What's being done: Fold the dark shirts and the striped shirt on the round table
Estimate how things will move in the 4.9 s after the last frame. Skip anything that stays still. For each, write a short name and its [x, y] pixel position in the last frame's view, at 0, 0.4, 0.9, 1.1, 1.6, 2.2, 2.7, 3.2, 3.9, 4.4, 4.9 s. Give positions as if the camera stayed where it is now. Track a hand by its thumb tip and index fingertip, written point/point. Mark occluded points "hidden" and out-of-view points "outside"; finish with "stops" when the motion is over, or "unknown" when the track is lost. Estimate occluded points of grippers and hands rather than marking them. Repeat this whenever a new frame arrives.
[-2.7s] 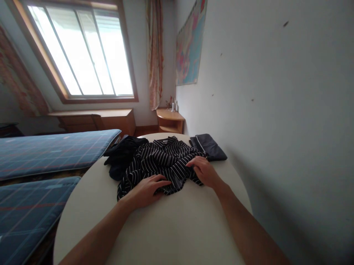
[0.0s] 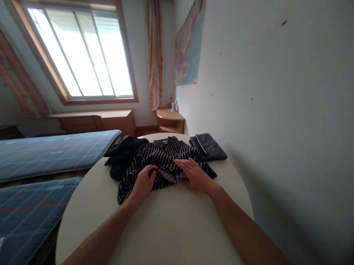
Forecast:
black shirt with white stripes: [166, 162] [166, 162] [170, 188] [169, 191] [168, 192] [168, 188] [171, 185] [172, 186] [172, 189] [171, 189] [168, 188]
left hand: [155, 170]/[158, 168] [163, 184]/[166, 184] [171, 257]/[184, 251] [153, 179]/[156, 170] [129, 156]/[133, 155] [152, 159]/[153, 152] [157, 167]/[154, 159] [157, 161]/[158, 158] [173, 174]/[169, 166] [176, 194]/[180, 184] [154, 197]/[154, 182]
right hand: [187, 178]/[174, 162] [188, 175]/[181, 174] [194, 227]/[187, 223] [187, 213]/[176, 186] [189, 195]/[186, 192] [201, 170]/[200, 168] [210, 135]/[210, 135] unknown

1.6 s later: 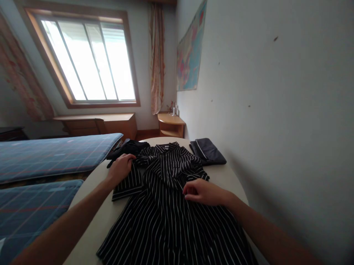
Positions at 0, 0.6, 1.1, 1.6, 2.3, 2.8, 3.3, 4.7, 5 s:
black shirt with white stripes: [168, 195] [168, 191] [171, 189] [172, 190] [172, 192] [171, 191] [168, 191] [166, 181] [165, 181]
left hand: [131, 159]/[135, 158] [153, 162]/[154, 155] [157, 170]/[155, 162] [157, 164]/[158, 161] [173, 177]/[169, 169] [175, 197]/[179, 187] [154, 199]/[154, 185] [166, 158]/[165, 153] [166, 158]/[165, 153]
right hand: [188, 198]/[185, 195] [200, 174]/[199, 171] [209, 140]/[210, 140] unknown

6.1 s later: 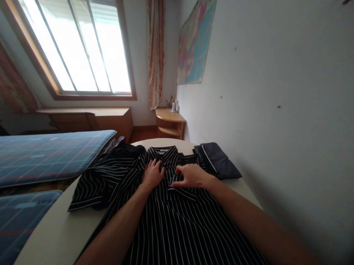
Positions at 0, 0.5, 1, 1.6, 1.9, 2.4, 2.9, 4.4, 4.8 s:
left hand: [163, 168]/[161, 161] [166, 172]/[163, 163] [165, 179]/[171, 166] [175, 179]/[176, 170] [171, 175]/[171, 165] [164, 168]/[162, 160] [159, 154]/[159, 149] [167, 160]/[166, 155] [173, 172]/[170, 163]
right hand: [173, 184]/[178, 175] [208, 144]/[204, 142] [243, 136]/[229, 144] [188, 159]/[185, 153] [191, 147]/[189, 147] [178, 160]/[181, 157] [179, 163]/[182, 163] [176, 165]/[179, 161] [197, 155]/[197, 154]

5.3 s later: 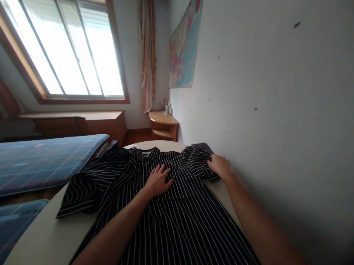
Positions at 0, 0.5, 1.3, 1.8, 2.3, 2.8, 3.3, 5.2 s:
left hand: [172, 180]/[170, 169] [167, 170]/[165, 160] [157, 160]/[159, 157] [162, 170]/[159, 162] [155, 174]/[155, 165] [158, 174]/[157, 167] [161, 176]/[156, 166] unknown
right hand: [209, 160]/[211, 159] [190, 151]/[188, 150] [170, 182]/[165, 180] [182, 181]/[174, 170] [194, 175]/[187, 174] [187, 183]/[181, 180] [181, 192]/[177, 187] [198, 183]/[202, 185]

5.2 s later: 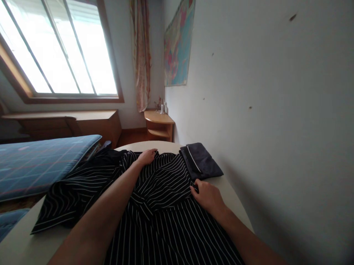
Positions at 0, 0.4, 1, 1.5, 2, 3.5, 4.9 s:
black shirt with white stripes: [152, 208] [154, 207] [150, 212] [141, 219] [140, 219] [139, 206] [138, 211]
right hand: [192, 186]/[196, 188] [194, 185]/[197, 188] [190, 181]/[193, 180] [169, 199]/[165, 191] [171, 215]/[167, 199] [153, 246]/[144, 233] [149, 251]/[147, 207]

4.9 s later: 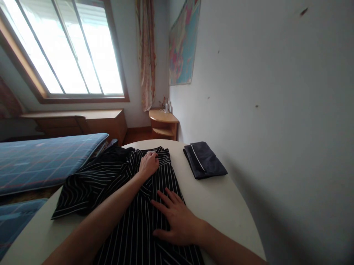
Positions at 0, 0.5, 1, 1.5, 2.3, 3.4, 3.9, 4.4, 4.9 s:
black shirt with white stripes: [144, 205] [147, 203] [155, 192] [153, 201] [144, 218] [141, 217] [144, 225] [142, 226] [144, 208]
left hand: [157, 159]/[158, 156] [164, 169]/[162, 161] [165, 156]/[163, 152] [170, 172]/[173, 167] [162, 190]/[165, 181] [158, 202]/[163, 188] [178, 257]/[187, 226] outside outside
right hand: [154, 240]/[152, 201] [160, 215]/[163, 184] [172, 195]/[170, 178] [190, 220]/[190, 213] outside outside [181, 215]/[173, 204] [176, 184]/[173, 174] [162, 164]/[168, 158]

